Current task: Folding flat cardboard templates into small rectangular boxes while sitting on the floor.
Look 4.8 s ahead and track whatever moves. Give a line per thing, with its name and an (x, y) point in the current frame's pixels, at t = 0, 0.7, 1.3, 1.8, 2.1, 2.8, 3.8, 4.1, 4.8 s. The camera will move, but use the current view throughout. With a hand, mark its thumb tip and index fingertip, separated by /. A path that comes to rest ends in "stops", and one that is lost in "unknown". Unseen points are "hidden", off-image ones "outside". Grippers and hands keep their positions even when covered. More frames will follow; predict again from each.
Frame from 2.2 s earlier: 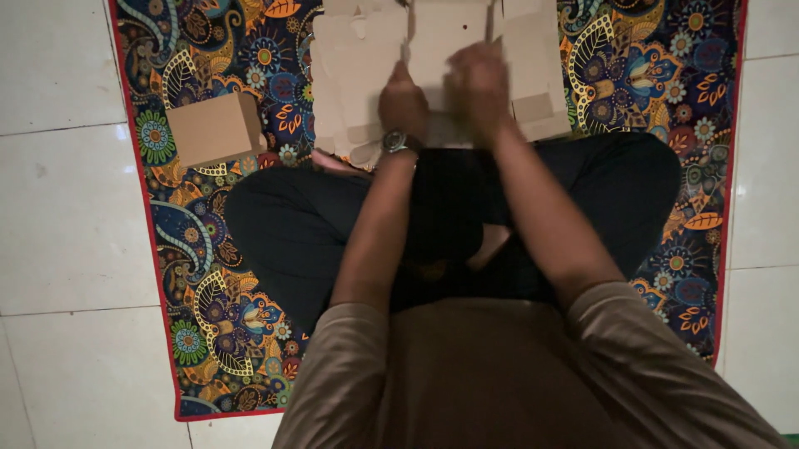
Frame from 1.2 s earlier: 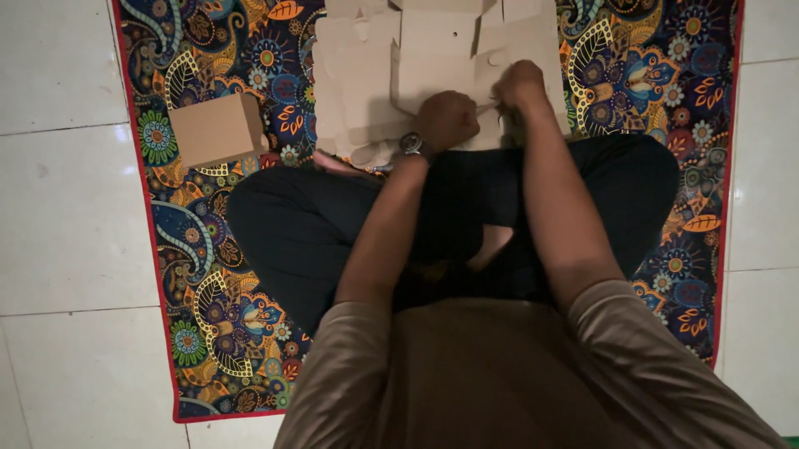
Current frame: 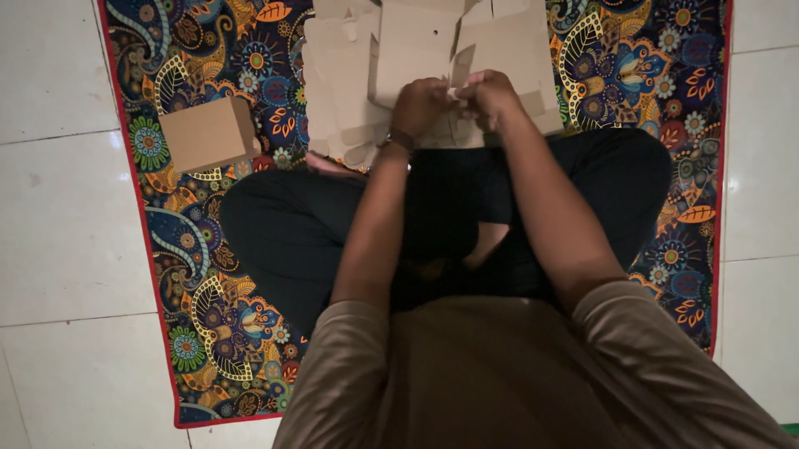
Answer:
brown cardboard box folded from a template: (418, 47) (420, 43) (423, 43) (431, 41) (452, 15) (469, 18) (510, 12) (516, 42) (511, 48)
left hand: (449, 103)/(448, 96) (451, 99)/(447, 88) (459, 98)/(458, 102) (409, 54)/(368, 43) (439, 73)/(432, 40) (451, 64)/(452, 59) (462, 53)/(458, 39) (429, 71)/(433, 70) (434, 75)/(431, 80)
right hand: (461, 89)/(465, 83) (465, 93)/(472, 87) (452, 91)/(455, 88) (463, 100)/(468, 83) (484, 43)/(492, 43) (477, 33)/(473, 24) (502, 28)/(497, 16) (454, 60)/(464, 57) (448, 69)/(448, 73)

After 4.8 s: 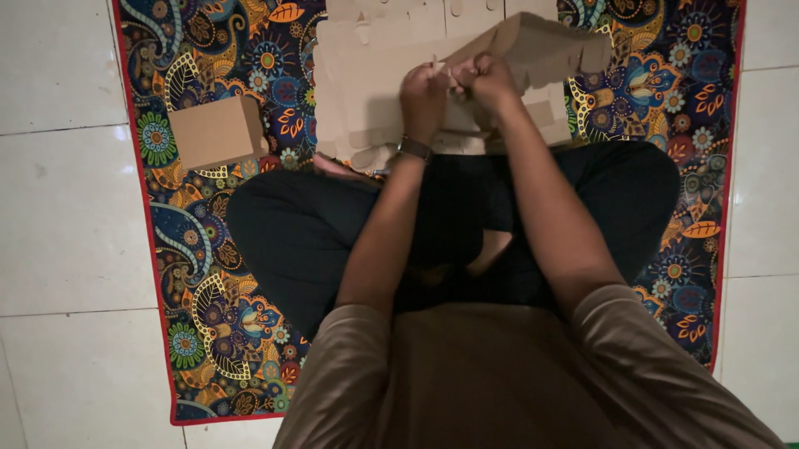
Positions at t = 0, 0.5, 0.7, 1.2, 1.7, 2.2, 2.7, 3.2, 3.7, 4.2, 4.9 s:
brown cardboard box folded from a template: (522, 50) (515, 60) (494, 82) (506, 68) (441, 48) (409, 40) (390, 47) (388, 55) (400, 38) stops
left hand: (445, 75)/(441, 80) (450, 79)/(436, 76) (436, 85)/(430, 63) (448, 86)/(437, 69) (405, 68)/(419, 83) (440, 58)/(437, 46) (408, 44)/(413, 47) (398, 43)/(395, 29) (446, 65)/(447, 56) (443, 69)/(444, 51) (452, 69)/(449, 53)
right hand: (458, 70)/(458, 74) (450, 78)/(460, 76) (483, 87)/(468, 93) (447, 90)/(445, 92) (483, 58)/(504, 48) (442, 69)/(466, 44) (433, 85)/(447, 71) (451, 80)/(452, 66) (465, 55)/(460, 62) (465, 52)/(465, 64) (472, 52)/(470, 59)

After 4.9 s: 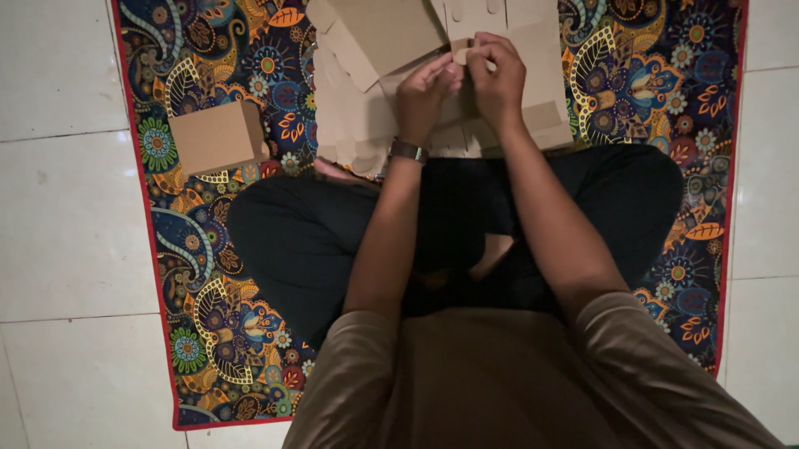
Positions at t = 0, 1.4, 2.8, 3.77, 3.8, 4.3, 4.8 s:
brown cardboard box folded from a template: (402, 37) (395, 39) (414, 62) (442, 55) (447, 55) (466, 63) (468, 56)
left hand: (451, 71)/(448, 55) (449, 70)/(443, 53) (457, 86)/(455, 78) (407, 49)/(404, 19) (417, 51)/(416, 23) (450, 53)/(451, 35) (472, 65)/(460, 40)
right hand: (471, 55)/(470, 61) (467, 53)/(465, 63) (456, 85)/(459, 86) (474, 48)/(479, 54) (475, 35)/(481, 46) (484, 39)/(484, 34) (460, 53)/(459, 49)

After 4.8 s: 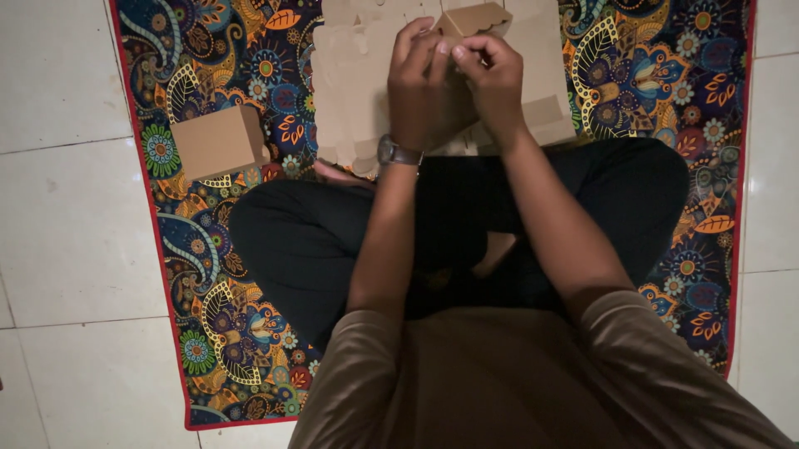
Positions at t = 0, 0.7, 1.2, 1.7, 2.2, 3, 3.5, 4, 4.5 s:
brown cardboard box folded from a template: (464, 56) (465, 59) (476, 52) (484, 54) (490, 59) (436, 59) (407, 65) (403, 63) (400, 58)
left hand: (469, 65)/(455, 40) (450, 58)/(452, 47) (467, 53)/(450, 32) (459, 51)/(449, 16) (466, 56)/(466, 19) (401, 44)/(369, 14) (462, 57)/(459, 48) (448, 59)/(453, 53) (446, 60)/(448, 55)
right hand: (457, 53)/(456, 49) (455, 53)/(456, 56) (458, 60)/(467, 42) (456, 53)/(453, 50) (465, 60)/(462, 69) (492, 39)/(492, 40) (464, 50)/(462, 41) (463, 51)/(458, 55) (455, 53)/(451, 51)

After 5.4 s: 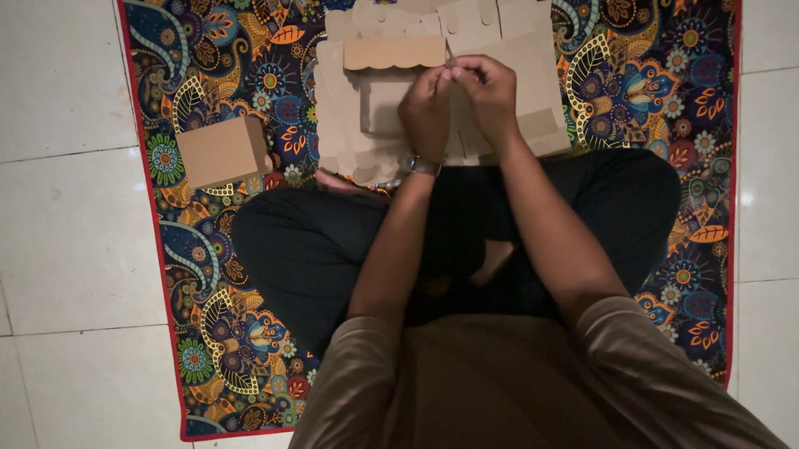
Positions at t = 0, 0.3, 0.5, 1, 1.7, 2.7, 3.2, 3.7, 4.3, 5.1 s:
brown cardboard box folded from a template: (396, 81) (399, 78) (401, 79) (434, 85) (443, 115) (441, 108) (436, 112) (439, 101) (429, 79) (218, 153)
left hand: (446, 74)/(446, 69) (446, 75)/(445, 61) (455, 83)/(452, 64) (400, 101)/(371, 70) (397, 91)/(407, 92) (424, 140)/(413, 85) (444, 132)/(432, 87) (417, 97)/(392, 75) (389, 59)/(370, 34) (175, 148)/(191, 155)
right hand: (454, 73)/(450, 62) (455, 72)/(453, 66) (449, 80)/(454, 69) (485, 61)/(484, 29) (490, 78)/(477, 71) (493, 120)/(456, 88) (433, 159)/(444, 92) (463, 101)/(478, 65) (466, 87)/(471, 63) (470, 92)/(467, 89)

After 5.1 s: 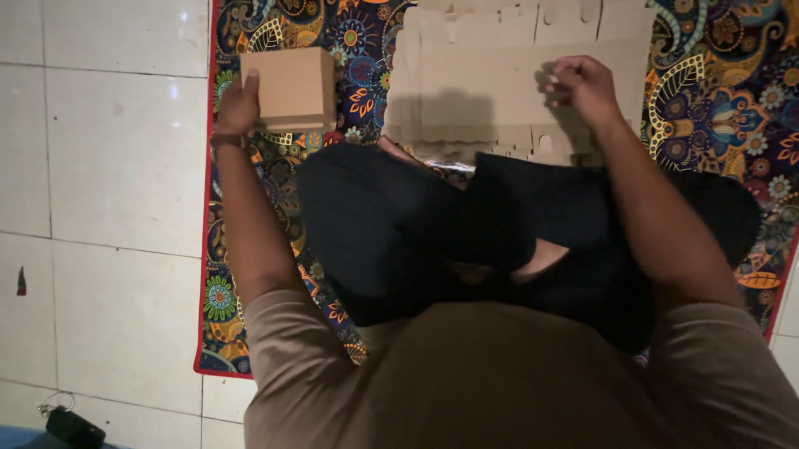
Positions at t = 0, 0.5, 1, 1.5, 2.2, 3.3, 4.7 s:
flat cardboard box template: (514, 85) (514, 85) (514, 85) (514, 85) (514, 85) (514, 85) (505, 36)
left hand: (251, 70)/(260, 84) (258, 74)/(264, 92) (332, 101)/(305, 49) (318, 107)/(294, 54) (319, 107)/(292, 53) (480, 134)/(482, 98) (517, 76)/(515, 73)
right hand: (558, 69)/(554, 67) (554, 73)/(550, 70) (551, 76)/(548, 71) (551, 73)/(548, 67) (552, 72)/(547, 69) (516, 133)/(524, 126) (555, 61)/(557, 71)

